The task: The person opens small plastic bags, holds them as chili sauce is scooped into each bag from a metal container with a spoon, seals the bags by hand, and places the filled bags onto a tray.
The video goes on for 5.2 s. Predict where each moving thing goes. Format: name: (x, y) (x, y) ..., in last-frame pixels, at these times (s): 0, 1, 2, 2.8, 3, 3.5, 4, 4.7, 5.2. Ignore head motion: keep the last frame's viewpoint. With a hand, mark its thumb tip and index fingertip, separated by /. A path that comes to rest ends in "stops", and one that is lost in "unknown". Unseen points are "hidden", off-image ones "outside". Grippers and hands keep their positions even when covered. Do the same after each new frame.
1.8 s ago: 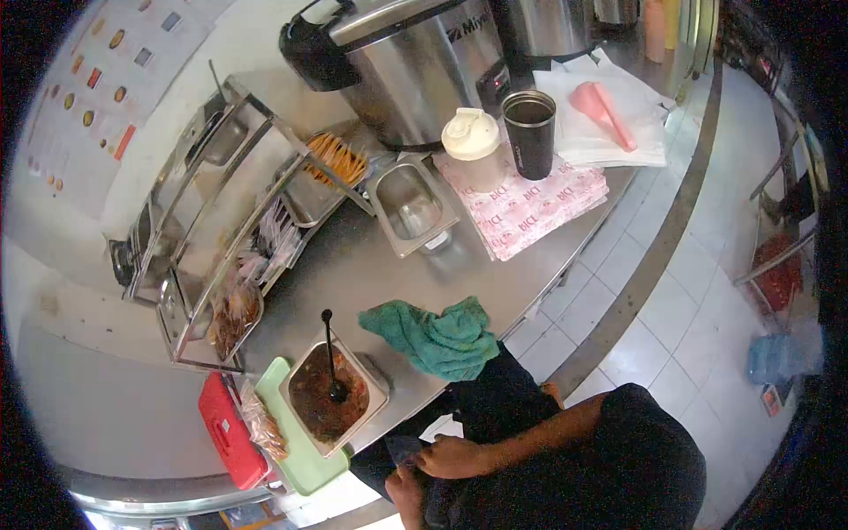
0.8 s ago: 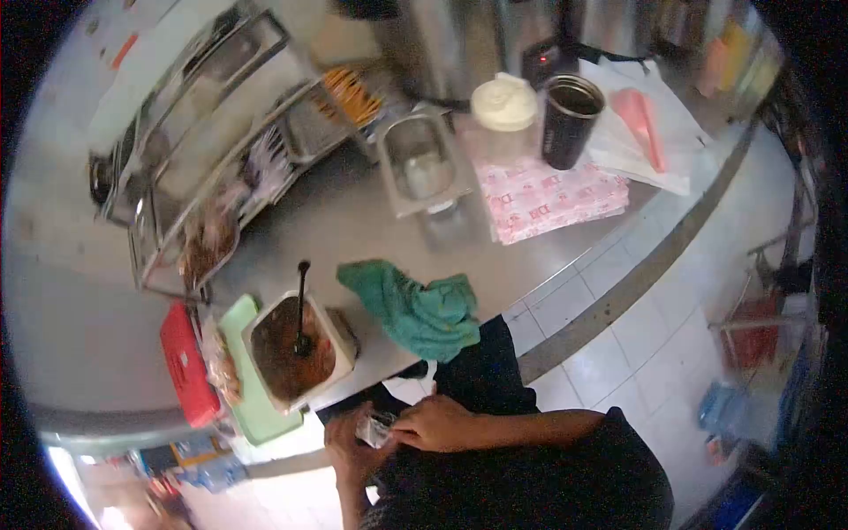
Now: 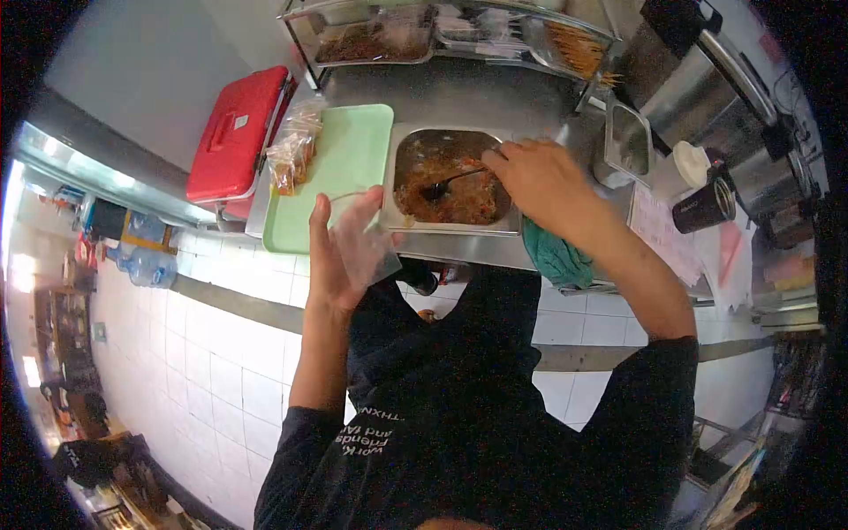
small clear zip bag: (363, 238) (357, 117) (354, 123) (330, 142) (325, 147) (323, 172) (343, 259) (347, 267) (348, 266)
black long-handled spoon: (458, 176) (470, 125) (443, 123) (443, 150) (430, 181) (475, 196) (486, 184) (456, 222) (448, 221)
square steel pan of chili sauce: (452, 180) (452, 163) (446, 168) (438, 171) (437, 174) (440, 174) (439, 185) (426, 184) (430, 185)
left hand: (311, 194)/(380, 189) (325, 81)/(384, 89) (330, 85)/(389, 95) (298, 106)/(359, 104) (291, 114)/(353, 110) (289, 130)/(351, 125) (297, 238)/(368, 221) (315, 260)/(389, 237) (313, 257)/(387, 235)
right hand: (504, 179)/(497, 166) (532, 142)/(518, 120) (494, 144)/(488, 123) (486, 168)/(480, 152) (484, 193)/(477, 177) (511, 200)/(507, 185) (517, 193)/(508, 176) (491, 218)/(484, 210) (472, 225)/(469, 214)

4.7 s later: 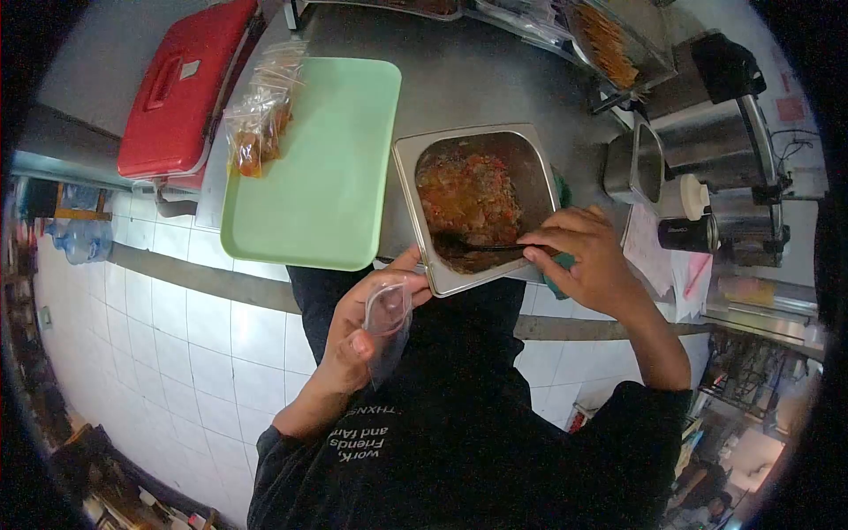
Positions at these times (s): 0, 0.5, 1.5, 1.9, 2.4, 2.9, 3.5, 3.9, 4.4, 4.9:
small clear zip bag: (387, 327) (389, 328) (384, 315) (444, 325) (411, 302) (394, 359) (402, 340) (373, 344) (394, 344) (357, 356)
black long-handled spoon: (494, 246) (495, 253) (538, 230) (551, 214) (551, 214) (551, 214) (551, 214) (526, 224) (510, 244) (542, 246)
left hand: (357, 339)/(423, 270) (356, 339)/(421, 268) (411, 347)/(376, 266) (461, 337)/(448, 283) (392, 326)/(383, 321) (413, 369)/(397, 323) (431, 347)/(384, 309) (312, 326)/(400, 292) (306, 332)/(423, 275) (330, 383)/(344, 282)
right hand: (537, 250)/(530, 240) (523, 261)/(521, 249) (564, 251)/(568, 233) (472, 343)/(474, 316) (426, 340)/(413, 322) (404, 363)/(396, 345) (457, 313)/(467, 283) (560, 240)/(552, 218) (549, 250)/(541, 240) (571, 261)/(568, 248)

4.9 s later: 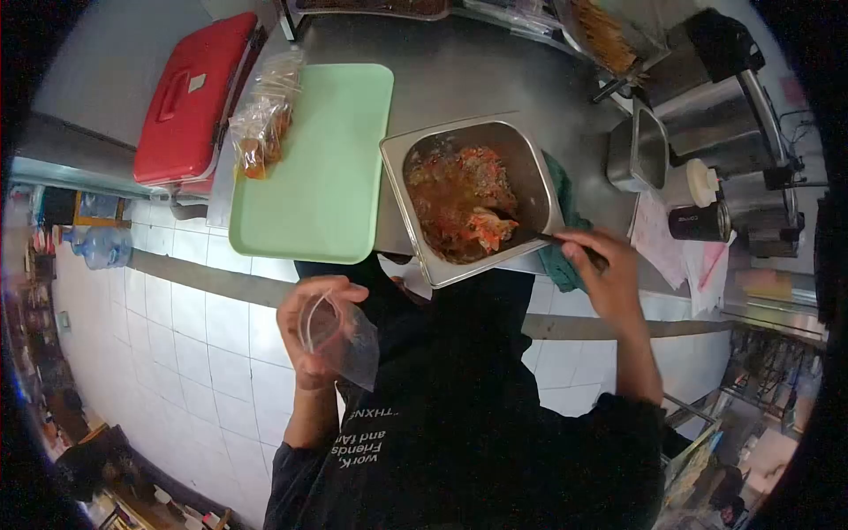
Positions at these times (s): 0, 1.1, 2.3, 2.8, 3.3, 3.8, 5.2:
small clear zip bag: (341, 339) (478, 203) (470, 177) (467, 180) (462, 178) (474, 234) (252, 155)
black long-handled spoon: (537, 235) (593, 200) (551, 193) (551, 196) (558, 171) hidden hidden
left hand: (309, 360)/(335, 272) (507, 227)/(478, 159) (503, 196)/(464, 133) (497, 202)/(461, 136) (484, 204)/(447, 135) (445, 228)/(449, 215) (211, 321)/(224, 323)
right hand: (565, 248)/(563, 236) (624, 244)/(631, 226) (598, 247)/(601, 215) (594, 244)/(601, 226) (590, 209)/(605, 186) (511, 236)/(511, 211) (252, 132)/(258, 114)

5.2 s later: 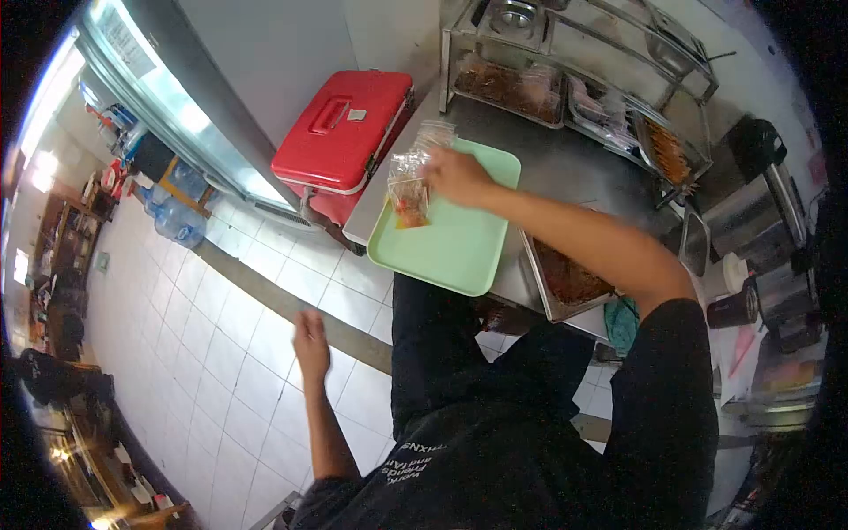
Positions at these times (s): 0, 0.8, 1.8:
left hand: (313, 312)/(319, 321) (385, 182)/(382, 161) (430, 362)/(398, 336)
right hand: (418, 171)/(422, 160) (685, 242)/(684, 242) (620, 394)/(608, 387)

